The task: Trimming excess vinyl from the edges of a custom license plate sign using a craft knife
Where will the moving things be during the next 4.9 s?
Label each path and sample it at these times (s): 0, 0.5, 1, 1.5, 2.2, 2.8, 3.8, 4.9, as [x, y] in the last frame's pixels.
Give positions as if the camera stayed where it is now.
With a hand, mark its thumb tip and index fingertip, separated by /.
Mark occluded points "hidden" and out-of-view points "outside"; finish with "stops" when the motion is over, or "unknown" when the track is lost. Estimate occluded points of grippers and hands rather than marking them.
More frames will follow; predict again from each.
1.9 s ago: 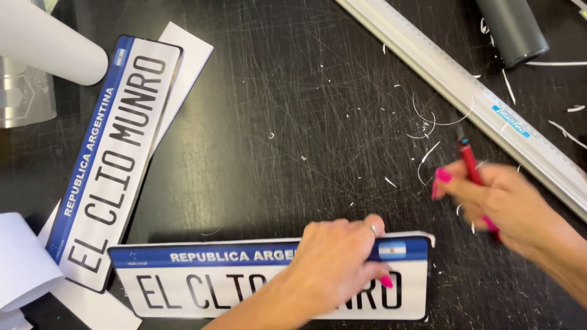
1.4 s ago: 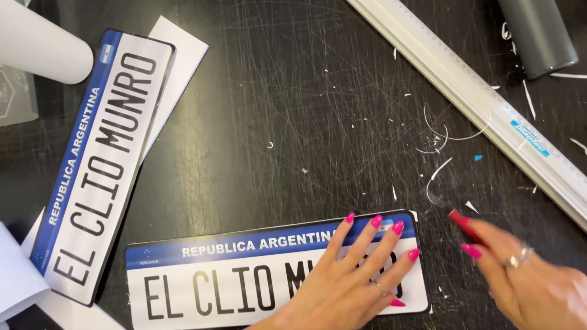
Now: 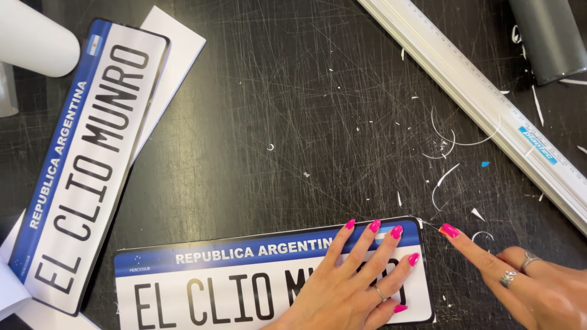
blue and white license plate sign: [271, 285] [269, 286] [269, 285] [270, 289] [278, 292] [279, 288] [279, 290] outside
red craft knife: [463, 246] [458, 257] [455, 265] [482, 287] [451, 259] [448, 256] [447, 257] [485, 237]
left hand: [398, 301]/[410, 263] [399, 298]/[412, 261] [401, 301]/[414, 258] outside/[418, 266] [422, 328]/[418, 243] [423, 323]/[417, 241] [417, 322]/[413, 241] outside/[476, 323]
right hand: [504, 259]/[457, 236] [496, 274]/[484, 275] [487, 285]/[457, 246] [497, 312]/[500, 260] [470, 269]/[449, 240] [467, 264]/[449, 239] [474, 280]/[450, 240] [453, 250]/[445, 248]

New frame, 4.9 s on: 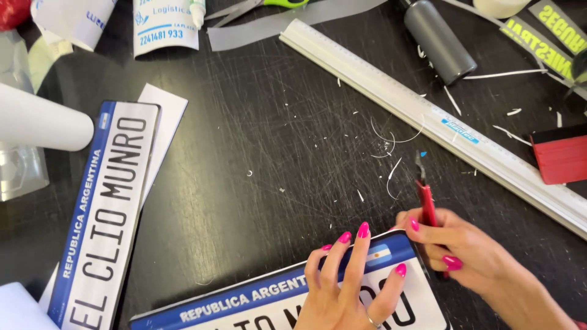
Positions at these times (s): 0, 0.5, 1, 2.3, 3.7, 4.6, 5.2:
blue and white license plate sign: [286, 318] [272, 326] [271, 326] outside [246, 324] stops
red craft knife: [429, 213] [442, 192] [434, 233] [448, 205] hidden hidden hidden
left hand: [383, 283]/[397, 269] [400, 323]/[371, 259] outside/[362, 259] [368, 304]/[398, 261] outside/[363, 220] outside/[364, 232] outside/[367, 235]
right hand: [407, 229]/[402, 229] [413, 206]/[401, 181] [439, 221]/[422, 233] [458, 198]/[426, 195] [389, 174]/[359, 185] [387, 173]/[368, 206] [388, 181]/[360, 207]

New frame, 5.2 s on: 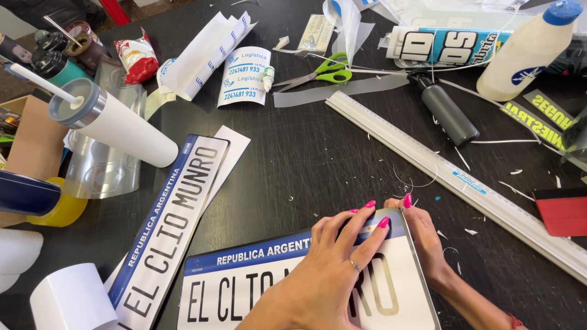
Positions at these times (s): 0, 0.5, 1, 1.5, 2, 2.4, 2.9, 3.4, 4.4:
blue and white license plate sign: [293, 285] [286, 279] [289, 284] [286, 283] [286, 284] [286, 285] [282, 283] [279, 282] [273, 277]
left hand: outside/[385, 227] outside/[377, 222] outside/[378, 222] outside/[373, 223] outside/[372, 223] outside/[373, 224] outside/[368, 221] outside/[366, 221] outside/[357, 210]
right hand: [403, 199]/[382, 222] [404, 209]/[376, 227] [400, 201]/[368, 216] [400, 206]/[375, 221] [396, 195]/[386, 227] [394, 194]/[384, 225] [391, 198]/[382, 228] [391, 192]/[379, 225] [387, 207]/[356, 213]

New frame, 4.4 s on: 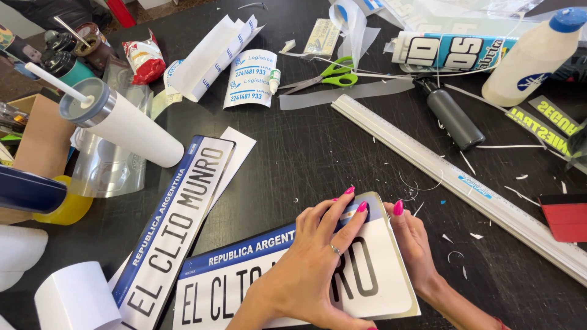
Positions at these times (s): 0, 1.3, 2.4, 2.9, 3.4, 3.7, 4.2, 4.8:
blue and white license plate sign: [282, 275] [282, 275] [287, 256] [282, 255] [282, 257] [280, 257] [278, 258] [282, 266]
red craft knife: hidden hidden [395, 230] [386, 230] [390, 234] [392, 235] [393, 239] [425, 281]
left hand: outside/[366, 210] [374, 327]/[359, 208] [363, 269]/[356, 222] [361, 269]/[353, 222] [360, 270]/[353, 224] [359, 267]/[351, 225] [358, 267]/[350, 224] [346, 250]/[329, 197]
right hand: [394, 208]/[362, 215] [392, 224]/[387, 228] [396, 242]/[383, 209] [394, 243]/[380, 211] [396, 248]/[392, 234] [397, 248]/[386, 225] [401, 254]/[391, 231] [423, 280]/[410, 273]

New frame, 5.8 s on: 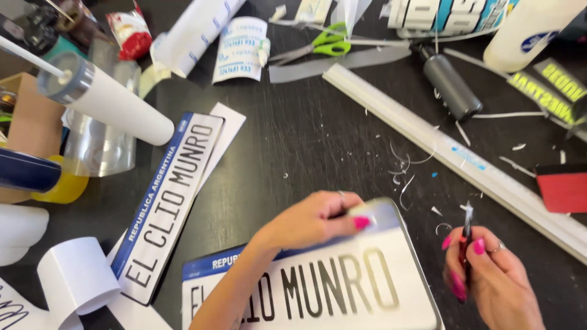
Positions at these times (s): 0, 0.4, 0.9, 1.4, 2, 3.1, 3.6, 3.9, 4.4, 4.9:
blue and white license plate sign: [295, 286] [282, 273] [273, 257] [271, 251] [274, 248] [273, 245] [273, 240] [277, 241] [276, 236] [275, 234]
red craft knife: [465, 246] [420, 235] [407, 204] [406, 194] [411, 195] [402, 195] [401, 197] [408, 196] [406, 197] [403, 204]
left hand: [368, 222]/[363, 231] [374, 226]/[363, 237] [360, 196]/[362, 205] [359, 187]/[357, 198] [366, 184]/[363, 196] [359, 183]/[364, 187] [360, 178]/[360, 184] [365, 181]/[371, 187] [363, 176]/[368, 181] [360, 171]/[364, 175]
right hand: [471, 248]/[450, 239] [427, 278]/[425, 237] [396, 240]/[405, 203] [389, 228]/[398, 199] [418, 230]/[400, 197] [407, 219]/[403, 199] [404, 220]/[391, 205] [392, 256]/[409, 201] [386, 231]/[396, 203] [404, 234]/[392, 208]

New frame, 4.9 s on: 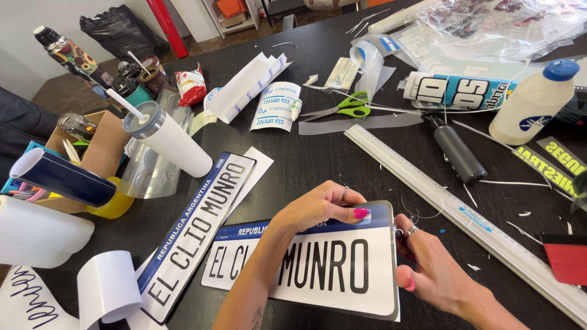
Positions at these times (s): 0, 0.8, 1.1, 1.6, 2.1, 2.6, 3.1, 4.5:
blue and white license plate sign: [292, 260] [287, 255] [287, 252] [289, 251] [294, 243] [296, 263] [290, 268] [282, 280]
red craft knife: [403, 248] [399, 255] [399, 260] [404, 265] [409, 270] [461, 220] [414, 232] [399, 246]
left hand: [366, 215]/[370, 219] [360, 207]/[365, 211] [359, 204]/[364, 210] [360, 200]/[364, 206] [362, 191]/[365, 199] [384, 208]/[380, 214] [359, 225]/[357, 237] [358, 232]/[360, 240]
right hand: [400, 272]/[395, 253] [393, 319]/[398, 261] [378, 302]/[397, 267] [380, 292]/[394, 272] [395, 287]/[387, 264] [433, 199]/[426, 184] [410, 206]/[396, 222] [388, 272]/[403, 245]

